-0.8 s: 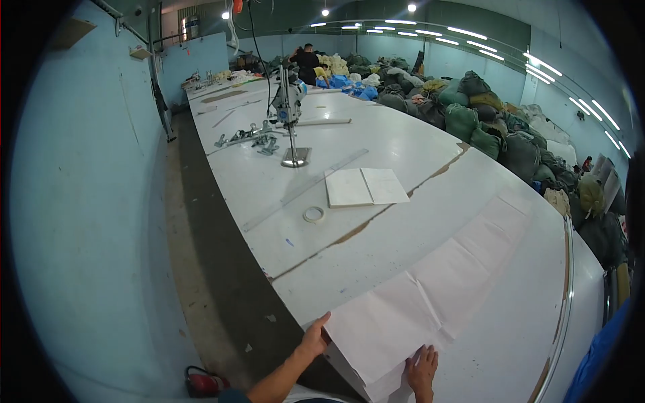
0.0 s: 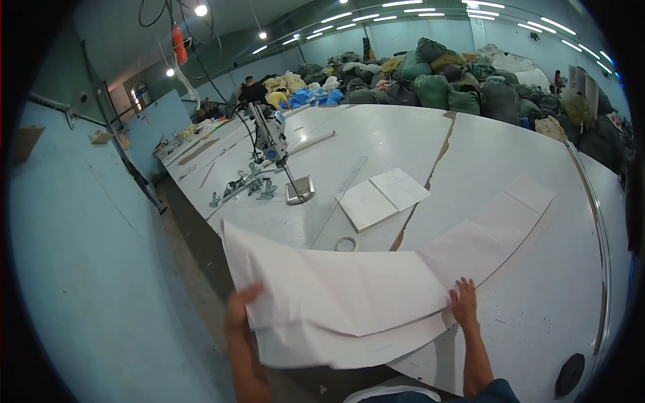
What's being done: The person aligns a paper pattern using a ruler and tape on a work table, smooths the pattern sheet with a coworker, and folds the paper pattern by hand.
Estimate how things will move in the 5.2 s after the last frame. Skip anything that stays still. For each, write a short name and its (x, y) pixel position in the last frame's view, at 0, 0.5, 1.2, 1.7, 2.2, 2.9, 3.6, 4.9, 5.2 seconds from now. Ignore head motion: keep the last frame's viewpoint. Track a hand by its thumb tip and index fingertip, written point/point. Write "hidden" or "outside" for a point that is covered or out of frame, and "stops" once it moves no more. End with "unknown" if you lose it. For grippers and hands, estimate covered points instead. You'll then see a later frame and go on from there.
large pale pink paper pattern: (393, 294) (484, 255) (458, 293) (338, 292) (278, 238) (196, 212) (204, 188) (204, 169) (204, 170)
large metal clamp: (215, 199) (215, 199) (215, 199) (215, 199) (215, 199) (215, 199) (215, 199) (215, 195) (203, 183)
left hand: (261, 285)/(268, 277) (525, 178)/(528, 182) (369, 303)/(363, 303) (284, 304)/(289, 304) (216, 233)/(219, 232) (159, 209)/(160, 207) (172, 205)/(173, 205) (189, 187)/(190, 190) (189, 188)/(190, 190)
right hand: (451, 294)/(456, 284) (395, 356)/(393, 346) (393, 361)/(395, 352) (280, 332)/(287, 324) (226, 295)/(235, 290) (189, 246)/(192, 243) (187, 191)/(190, 180) (208, 194)/(211, 192) (195, 181)/(198, 176)

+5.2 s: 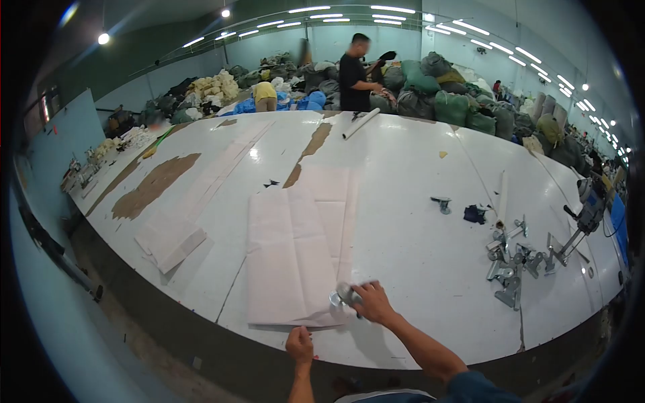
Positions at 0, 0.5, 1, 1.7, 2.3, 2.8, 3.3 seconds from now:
large pale pink paper pattern: (300, 252) (310, 240) (310, 240) hidden hidden hidden hidden
large metal clamp: (346, 296) (310, 271) hidden hidden hidden hidden hidden
right hand: (354, 307)/(356, 287) (362, 363)/(364, 342) unknown

